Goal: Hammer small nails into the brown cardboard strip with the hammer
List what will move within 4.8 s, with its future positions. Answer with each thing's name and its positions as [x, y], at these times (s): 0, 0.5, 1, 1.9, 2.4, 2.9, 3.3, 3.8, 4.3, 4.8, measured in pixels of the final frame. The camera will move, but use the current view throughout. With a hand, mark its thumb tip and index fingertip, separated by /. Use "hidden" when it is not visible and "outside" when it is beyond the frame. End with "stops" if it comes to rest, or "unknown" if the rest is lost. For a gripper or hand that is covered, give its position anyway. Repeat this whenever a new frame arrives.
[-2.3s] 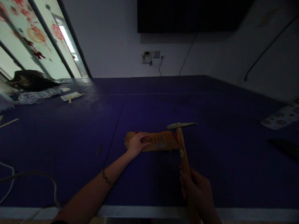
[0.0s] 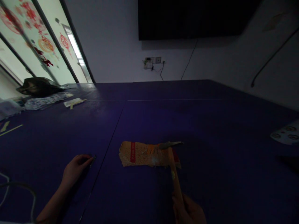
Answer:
wooden-handled hammer: hidden [179, 181] [175, 181] [173, 179] [173, 178] [172, 178] [176, 178] [149, 180] [148, 176] [145, 176]

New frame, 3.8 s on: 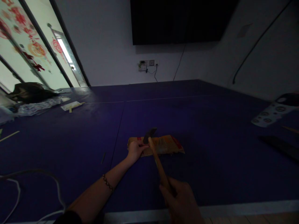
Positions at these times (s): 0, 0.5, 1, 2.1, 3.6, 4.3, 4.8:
wooden-handled hammer: [159, 166] [157, 164] [154, 164] [185, 160] [185, 167] [182, 165] [182, 164]
left hand: [148, 146]/[147, 148] [147, 147]/[148, 149] [146, 147]/[147, 147] [148, 148]/[147, 146] [103, 158]/[101, 163] [138, 139]/[138, 138] [143, 144]/[143, 145]
right hand: [161, 185]/[160, 193] [159, 185]/[156, 188] [158, 187]/[154, 183] [183, 169]/[180, 171] [182, 169]/[180, 175] [178, 170]/[179, 178] [179, 171]/[179, 177]

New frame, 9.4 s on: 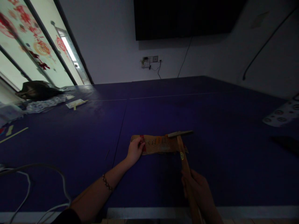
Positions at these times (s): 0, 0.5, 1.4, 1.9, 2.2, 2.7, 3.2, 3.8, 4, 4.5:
wooden-handled hammer: [185, 164] [185, 164] [155, 165] [155, 163] [164, 162] [191, 166] [194, 169] [193, 168] [188, 167] [187, 166]
small metal nail: hidden hidden [107, 155] [107, 155] [107, 155] [107, 155] [115, 150] [124, 145] [133, 142] [141, 144]
left hand: [144, 143]/[143, 146] [144, 145]/[143, 147] [144, 145]/[145, 147] [144, 146]/[144, 148] [144, 146]/[145, 146] [138, 145]/[135, 137] [104, 158]/[106, 158] [122, 145]/[123, 145] [134, 142]/[133, 142] [140, 144]/[140, 144]
right hand: [181, 170]/[183, 180] [181, 171]/[182, 178] [156, 187]/[156, 193] [154, 187]/[153, 185] [163, 183]/[161, 178] [186, 173]/[186, 186] [188, 172]/[187, 180] [187, 173]/[186, 182] [184, 175]/[184, 185] [183, 175]/[184, 187]

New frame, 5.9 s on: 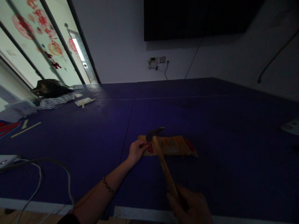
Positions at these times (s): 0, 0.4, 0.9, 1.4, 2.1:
wooden-handled hammer: [164, 165] [160, 165] [158, 164] [158, 166] [234, 158]
left hand: [148, 146]/[149, 146] [148, 145]/[148, 146] [147, 146]/[149, 146] [147, 147]/[150, 149] [149, 147]/[143, 137]
right hand: [167, 194]/[164, 190] [163, 185]/[162, 193] [162, 185]/[160, 191] [163, 186]/[161, 191] [237, 177]/[239, 177]

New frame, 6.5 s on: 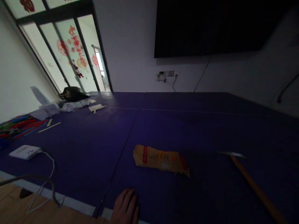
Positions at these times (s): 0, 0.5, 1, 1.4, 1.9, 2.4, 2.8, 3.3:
brown cardboard strip: [161, 160] [161, 160] [161, 160] [160, 159] [160, 160] [165, 168] [172, 172] [212, 184]
left hand: [134, 206]/[137, 197] [134, 208]/[137, 197] [137, 205]/[142, 198] [159, 181]/[160, 171] [160, 181]/[159, 170] [160, 182]/[159, 170] [163, 182]/[164, 169] [205, 194]/[203, 178]

